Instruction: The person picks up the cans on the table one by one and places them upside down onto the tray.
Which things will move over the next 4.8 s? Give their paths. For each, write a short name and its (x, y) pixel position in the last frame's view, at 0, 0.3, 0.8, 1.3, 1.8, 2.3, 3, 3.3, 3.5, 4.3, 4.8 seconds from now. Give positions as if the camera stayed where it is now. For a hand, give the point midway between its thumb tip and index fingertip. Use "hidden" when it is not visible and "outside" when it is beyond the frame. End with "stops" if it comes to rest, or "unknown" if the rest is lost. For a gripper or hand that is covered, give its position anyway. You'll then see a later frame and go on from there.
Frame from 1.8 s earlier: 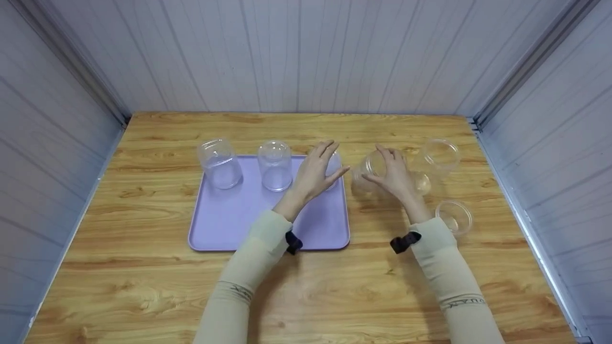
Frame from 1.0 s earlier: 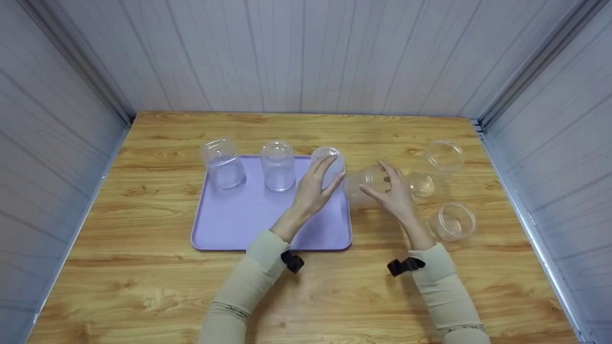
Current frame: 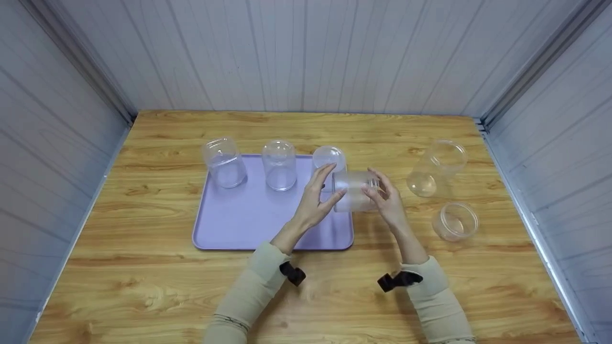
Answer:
medium clear plastic can: (356, 191) (354, 192) (351, 194) (348, 196) (338, 198) (323, 201) (302, 206) (291, 208) (284, 209) (256, 212) (240, 213)
left hand: (337, 174) (338, 179) (339, 184) (339, 187) (331, 189) (319, 192) (299, 196) (289, 197) (283, 198) (258, 201) (245, 201)
right hand: (363, 175) (363, 176) (362, 178) (363, 181) (363, 191) (373, 197) (404, 204) (413, 205) (422, 207) (443, 211) (446, 212)

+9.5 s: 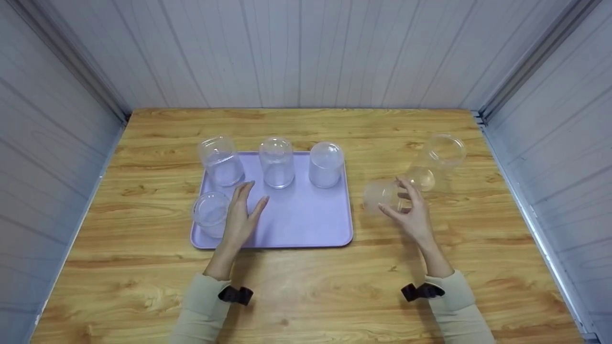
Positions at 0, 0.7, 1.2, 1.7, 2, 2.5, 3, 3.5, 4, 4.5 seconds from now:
short clear plastic can: (384, 196) (368, 201) (361, 203) (351, 205) (348, 205) (341, 206) (340, 207) (336, 208) (321, 208) (306, 210)
left hand: (258, 187) (282, 188) (302, 191) (317, 192) (325, 194) (332, 195) (332, 196) (331, 198) (319, 199) (306, 202)
right hand: (386, 190) (373, 191) (366, 193) (357, 193) (356, 192) (350, 193) (349, 193) (348, 194) (351, 196) (365, 193)

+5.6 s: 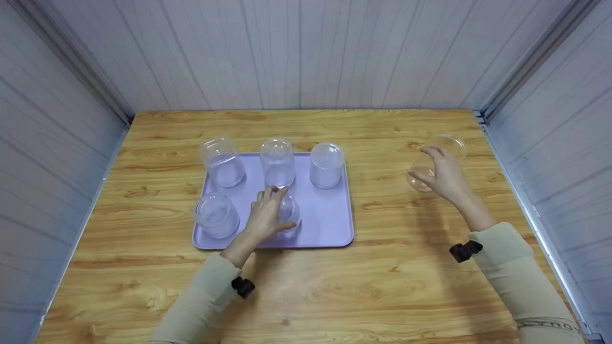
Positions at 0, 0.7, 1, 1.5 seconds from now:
right hand: (412, 159) (422, 144) (426, 142) (429, 140)

